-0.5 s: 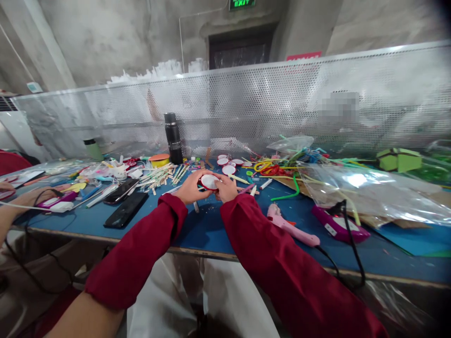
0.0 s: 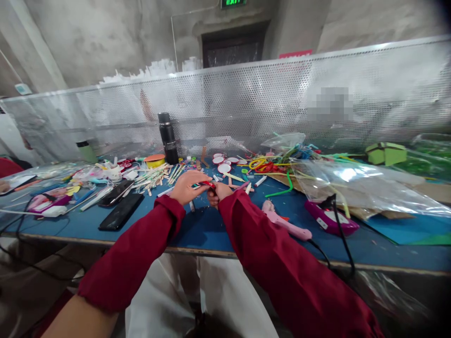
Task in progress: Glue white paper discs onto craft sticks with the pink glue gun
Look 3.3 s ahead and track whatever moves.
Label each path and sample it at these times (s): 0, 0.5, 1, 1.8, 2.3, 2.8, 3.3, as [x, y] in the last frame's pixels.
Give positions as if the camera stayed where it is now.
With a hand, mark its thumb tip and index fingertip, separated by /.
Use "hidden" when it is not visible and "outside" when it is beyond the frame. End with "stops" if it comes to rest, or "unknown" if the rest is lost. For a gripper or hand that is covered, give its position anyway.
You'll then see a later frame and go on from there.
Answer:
white paper disc with red backing: [209, 186] [202, 174] [200, 174] [203, 173] [204, 174] [211, 174] [216, 172]
left hand: [210, 187]/[212, 181] [199, 175]/[197, 172] [196, 176]/[197, 178] [199, 175]/[196, 173] [201, 175]/[199, 170] [210, 184]/[203, 169] [210, 184]/[205, 174]
right hand: [210, 177]/[210, 188] [205, 178]/[204, 183] [202, 181]/[203, 189] [208, 178]/[206, 180] [212, 177]/[211, 175] [213, 175]/[220, 172] [218, 172]/[225, 171]

